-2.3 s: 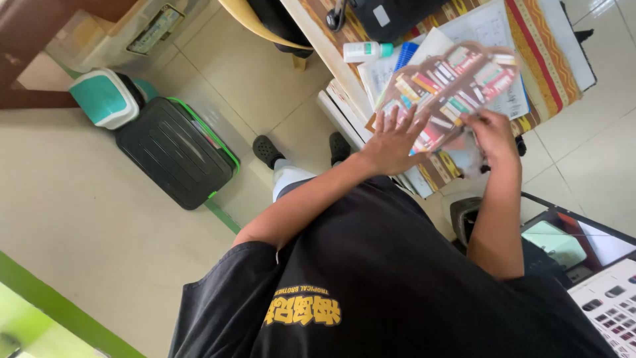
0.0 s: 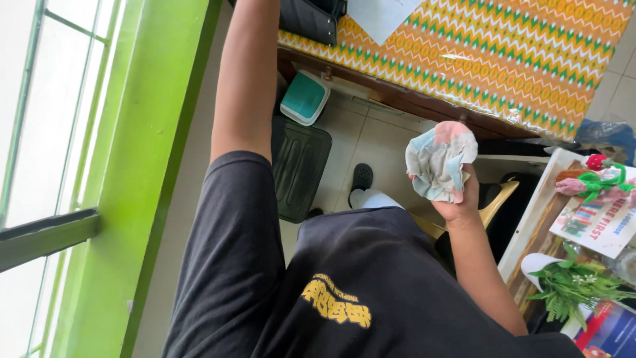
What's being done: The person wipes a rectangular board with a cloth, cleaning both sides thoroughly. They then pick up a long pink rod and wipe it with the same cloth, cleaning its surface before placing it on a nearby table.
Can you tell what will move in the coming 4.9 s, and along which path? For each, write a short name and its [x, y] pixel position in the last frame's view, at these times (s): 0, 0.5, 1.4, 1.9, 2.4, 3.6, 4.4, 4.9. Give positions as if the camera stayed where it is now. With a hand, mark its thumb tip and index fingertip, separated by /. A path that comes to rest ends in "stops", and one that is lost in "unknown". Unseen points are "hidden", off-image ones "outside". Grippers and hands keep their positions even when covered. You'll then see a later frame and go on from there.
laminated blue and tan trivia card: hidden hidden [364, 303] [390, 353] [400, 341] [377, 330] [396, 327] outside
pastel pink, blue and grey cloth: [440, 161] [440, 141] [444, 343] outside outside outside outside outside
right hand: [465, 157]/[437, 141] [464, 143]/[444, 121] [436, 352]/[449, 319] outside outside/[411, 354] outside outside outside

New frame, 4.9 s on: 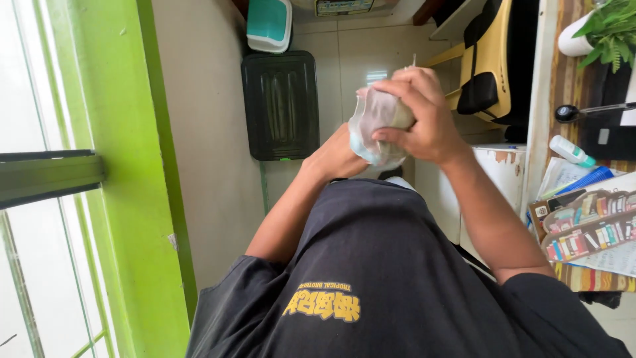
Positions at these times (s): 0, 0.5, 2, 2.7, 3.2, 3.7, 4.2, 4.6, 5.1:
laminated blue and tan trivia card: [397, 149] [368, 165] [368, 170] [404, 170] [402, 152] [414, 152] [484, 147] [497, 136] [464, 156]
pastel pink, blue and grey cloth: [381, 124] [395, 118] [389, 128] [363, 84] [377, 68] [410, 111] [433, 118] [455, 127] [477, 123]
left hand: [382, 152]/[392, 131] [373, 151]/[373, 147] [390, 124]/[386, 122] [328, 77]/[337, 81] [356, 95]/[362, 88] [417, 126]/[420, 87] [456, 131]/[441, 111] [462, 139]/[452, 121] [460, 139]/[475, 93]
right hand: [371, 135]/[380, 80] [385, 117]/[394, 88] [387, 136]/[403, 126] [418, 147]/[420, 124] [416, 124]/[420, 115] [416, 135]/[423, 120] [511, 109]/[517, 108] [506, 126]/[503, 108] [461, 138]/[463, 124]

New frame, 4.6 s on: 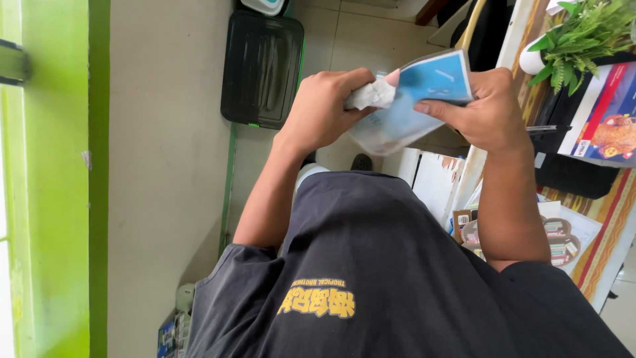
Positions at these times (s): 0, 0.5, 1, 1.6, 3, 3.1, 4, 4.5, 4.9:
laminated blue and tan trivia card: [409, 111] [383, 132] [330, 119] [334, 111] hidden hidden [306, 116] [297, 112] [287, 92]
pastel pink, blue and grey cloth: [373, 94] [375, 81] [324, 76] [257, 47] [349, 149] [337, 138] [316, 52] [296, 52] [212, 2]
left hand: [377, 109]/[370, 88] [361, 99]/[372, 45] [317, 85]/[314, 61] [272, 48]/[268, 28] [363, 154]/[354, 146] [350, 143]/[343, 135] [322, 73]/[317, 41] [297, 70]/[297, 48] outside
right hand: [418, 102]/[419, 83] [381, 112]/[388, 99] [351, 85]/[349, 79] [381, 92]/[388, 91] unknown

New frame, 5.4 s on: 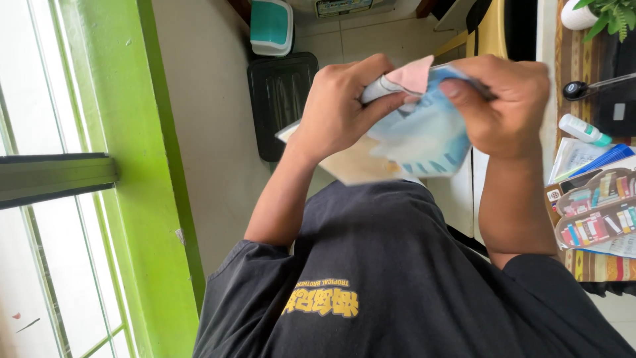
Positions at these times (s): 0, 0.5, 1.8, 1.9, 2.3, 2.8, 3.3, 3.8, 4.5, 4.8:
laminated blue and tan trivia card: [397, 139] [506, 123] [442, 121] [434, 132] [437, 129] [444, 100] [448, 132] [491, 130] [499, 107] [474, 61]
pastel pink, blue and grey cloth: [399, 83] [383, 124] [445, 97] [430, 95] [395, 107] [357, 96] [484, 75] [522, 79] [449, 111] [365, 79]
left hand: [409, 98]/[394, 81] [394, 128]/[386, 122] [436, 110]/[435, 90] [429, 112]/[426, 93] [403, 119]/[398, 107] [375, 99]/[371, 91] [495, 102]/[477, 56] [531, 100]/[502, 82] [469, 114]/[448, 111] [364, 71]/[367, 60]
right hand: [442, 83]/[445, 72] outside/[629, 40] [444, 108]/[453, 91] [437, 109]/[445, 93] [471, 91]/[486, 89] [498, 77]/[520, 83] [464, 88]/[467, 82] [519, 79]/[521, 76] [568, 42]/[574, 32] [571, 22]/[581, 14]

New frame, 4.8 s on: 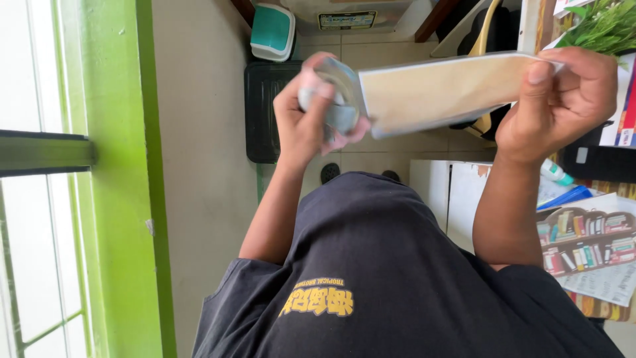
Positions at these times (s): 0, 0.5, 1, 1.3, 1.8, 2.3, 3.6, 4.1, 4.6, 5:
laminated blue and tan trivia card: [442, 94] [429, 106] [385, 125] [367, 156] [453, 154] [550, 115] [388, 72] [396, 64] [365, 90] [371, 85]
pastel pink, blue and grey cloth: [336, 99] [296, 62] [332, 95] [352, 114] [388, 141] [395, 130] [323, 38] [336, 53] [357, 38] [379, 83]
left hand: [333, 92]/[340, 82] [255, 55]/[286, 19] [341, 85]/[335, 82] [355, 115]/[349, 102] [397, 147]/[389, 134] [406, 129]/[401, 124] [327, 58]/[317, 9] [342, 75]/[345, 27] [358, 62]/outside [265, 48]/[294, 20]
right hand: [529, 70]/[541, 63] [520, 83]/[531, 80] [442, 90]/[467, 77] [374, 115]/[387, 101] [504, 105]/[508, 99] outside [391, 96]/[394, 62] [400, 85]/[411, 44] [383, 96]/[384, 62] [410, 81]/[395, 60]

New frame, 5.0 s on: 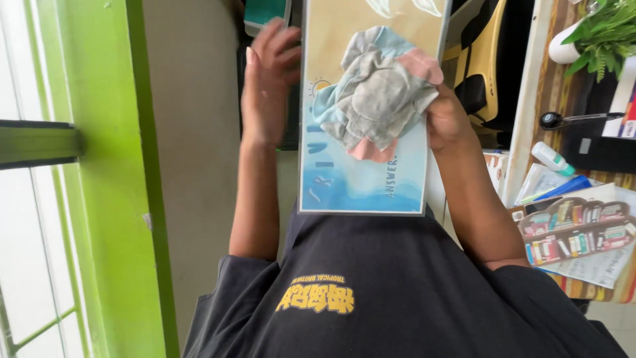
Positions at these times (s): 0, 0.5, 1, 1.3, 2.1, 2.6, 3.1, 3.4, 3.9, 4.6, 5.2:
laminated blue and tan trivia card: [370, 94] [385, 79] [364, 83] [344, 75] [352, 78] [357, 76] [369, 87] [344, 72] [347, 73] [359, 82] [342, 109]
pastel pink, blue and grey cloth: [378, 92] [386, 84] [351, 120] [353, 106] [307, 120] [310, 112] [327, 94] [339, 129] [331, 124] [376, 73] [378, 62]
left hand: [262, 57]/[292, 25] [362, 91]/[387, 57] [350, 49]/[404, 25] [342, 51]/[395, 27] [348, 51]/[399, 43] [343, 54]/[394, 39] [357, 68]/[411, 61] [331, 57]/[387, 47] [343, 70]/[383, 58] [356, 107]/[372, 82] [328, 70]/[387, 53]
right hand: [410, 92]/[395, 70] [399, 93]/[429, 34] [344, 150]/[344, 99] [343, 135]/[343, 87] [298, 142]/[306, 91] [302, 135]/[314, 86] [312, 118]/[334, 68] [330, 150]/[333, 107] [322, 145]/[327, 100] [359, 89]/[382, 44] [363, 79]/[386, 35]

